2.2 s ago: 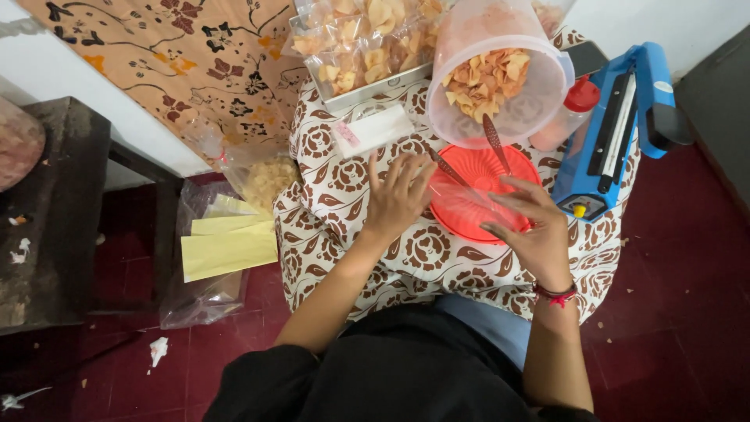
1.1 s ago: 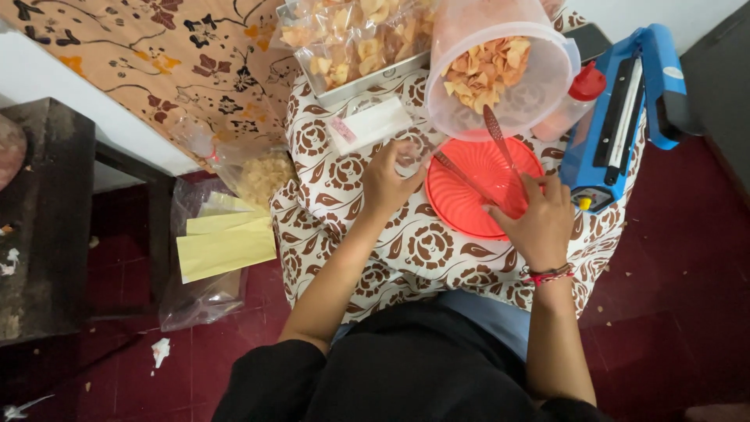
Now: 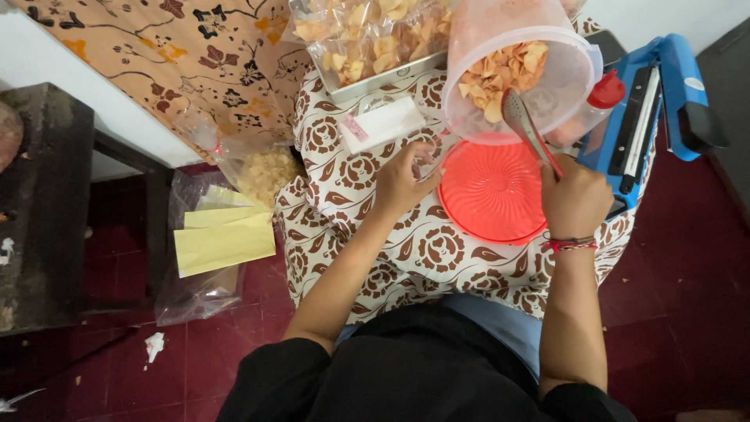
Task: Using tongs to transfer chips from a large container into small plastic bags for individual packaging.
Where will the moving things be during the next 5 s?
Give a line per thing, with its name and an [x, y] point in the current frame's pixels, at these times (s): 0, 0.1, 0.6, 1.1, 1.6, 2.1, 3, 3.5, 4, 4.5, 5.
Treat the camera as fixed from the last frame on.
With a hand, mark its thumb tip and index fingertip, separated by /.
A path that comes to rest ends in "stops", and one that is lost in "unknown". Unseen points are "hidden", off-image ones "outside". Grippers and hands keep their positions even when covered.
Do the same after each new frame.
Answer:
red and metal perforated tongs: [533, 135] [538, 137] [557, 146] [543, 160] [539, 166] [529, 165] [568, 160] [565, 164] [573, 164] [563, 168] [582, 161]
small clear plastic bag: [430, 156] [430, 157] [431, 159] [432, 159] [433, 162] [442, 168] [445, 167] [447, 169] [448, 169] [448, 168] [428, 156]
pale yellow chip: [495, 108] [495, 108] [508, 103] [487, 116] [490, 132] [490, 149] [499, 133] [497, 144] [490, 151] [493, 152] [442, 145]
left hand: [439, 174]/[431, 152] [439, 172]/[431, 152] [440, 174]/[433, 158] [441, 178]/[433, 160] [441, 180]/[436, 160] [448, 190]/[440, 165] [447, 188]/[440, 166] [450, 193]/[443, 166] [451, 196]/[444, 168] [452, 193]/[444, 166] [445, 177]/[433, 159]
right hand: [542, 170]/[554, 166] [550, 168]/[558, 164] [569, 181]/[581, 177] [557, 198]/[575, 187] [551, 205]/[571, 192] [543, 206]/[562, 191] [575, 196]/[592, 186] [569, 203]/[594, 188] [577, 204]/[604, 191] [573, 205]/[597, 190] [588, 202]/[612, 189]

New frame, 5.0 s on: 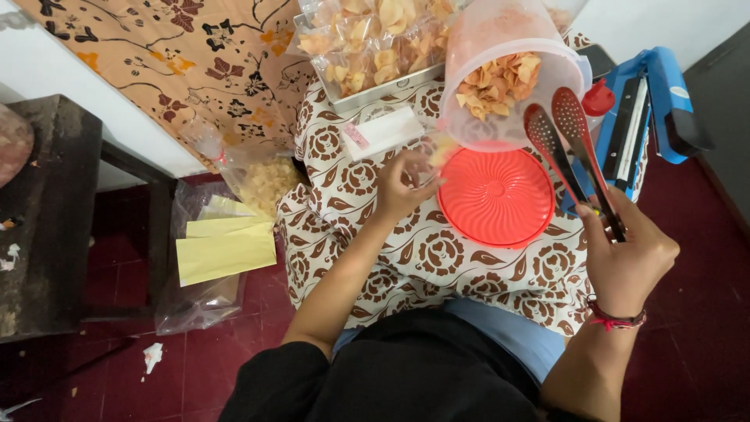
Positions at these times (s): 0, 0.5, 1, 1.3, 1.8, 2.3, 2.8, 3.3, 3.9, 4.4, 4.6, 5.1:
red and metal perforated tongs: [577, 164] [559, 169] [521, 174] [527, 165] [505, 123] [516, 123] [570, 149] [577, 163] [543, 164] [537, 173] [539, 176] [550, 165]
pale yellow chip: [442, 150] [445, 145] [434, 152] [421, 155] [424, 159] [426, 159] [431, 162] [435, 166] [428, 160] stops
left hand: [445, 181]/[433, 163] [456, 173]/[439, 147] [454, 178]/[436, 155] [444, 174]/[423, 153] [446, 176]/[428, 154] [446, 176]/[427, 156] stops
right hand: [583, 204]/[606, 190] [558, 209]/[588, 189] [527, 211]/[551, 189] [541, 199]/[560, 182] [540, 144]/[537, 146] [546, 150]/[548, 152] [604, 179]/[615, 164] [619, 183]/[617, 173] [568, 191]/[548, 210] [522, 200]/[549, 211] [524, 205]/[552, 212] [545, 199]/[553, 212]

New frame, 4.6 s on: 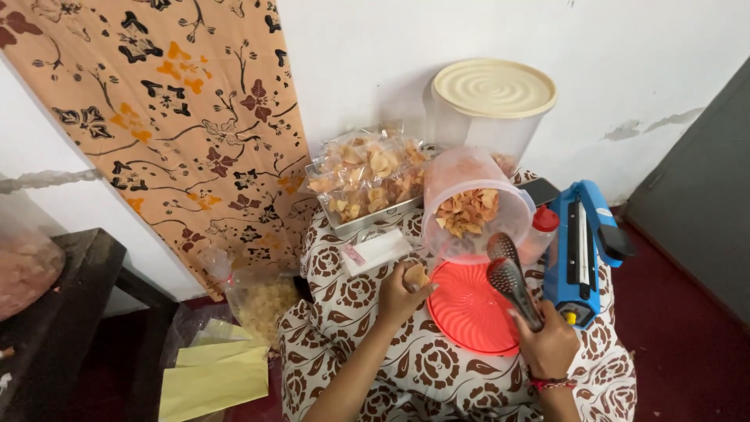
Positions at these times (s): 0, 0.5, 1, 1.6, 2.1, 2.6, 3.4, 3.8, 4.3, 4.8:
red and metal perforated tongs: [516, 285] [523, 275] [523, 278] [520, 275] [512, 274] [518, 276] [482, 258] [478, 240] [484, 241] [506, 244]
right hand: [508, 312]/[535, 318] [525, 306]/[536, 318] [526, 307]/[539, 327] [522, 304]/[535, 309] [514, 301]/[527, 305] [513, 307]/[534, 302] [500, 272]/[513, 257] [507, 249]/[506, 248] [519, 247]/[515, 257] [523, 255]/[544, 269]

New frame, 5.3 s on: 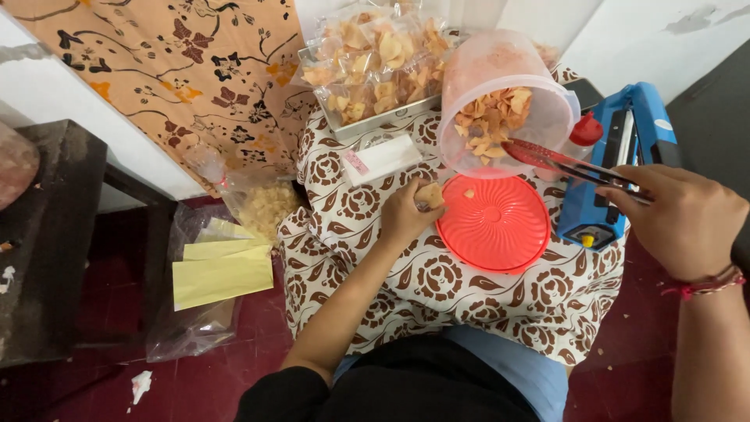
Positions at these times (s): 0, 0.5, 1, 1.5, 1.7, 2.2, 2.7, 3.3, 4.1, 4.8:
red and metal perforated tongs: [572, 168] [563, 175] [553, 150] [522, 148] [518, 150] [561, 152] [559, 173] [537, 165] [520, 145] [515, 140]
right hand: [600, 187]/[621, 170] [600, 192]/[617, 171] [585, 176]/[612, 171] [561, 148]/[556, 171] [562, 150]/[557, 170] [595, 168]/[609, 150] [595, 190]/[612, 170] [575, 167]/[582, 180] [567, 156]/[559, 175] [516, 166]/[547, 170]

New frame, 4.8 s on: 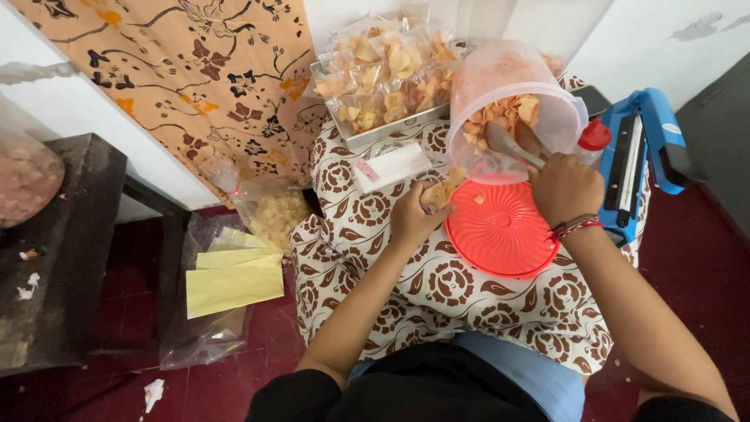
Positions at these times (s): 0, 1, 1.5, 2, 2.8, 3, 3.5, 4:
red and metal perforated tongs: [524, 148] [518, 158] [520, 149] [549, 162] [591, 167] [579, 177] [559, 215] [538, 223]
right hand: [525, 173]/[557, 177] [557, 165]/[554, 168] [567, 167]/[556, 184] [569, 175]/[595, 192] [627, 186]/[645, 176] [616, 195]/[638, 181] [586, 228]/[612, 255] [554, 236]/[580, 260]

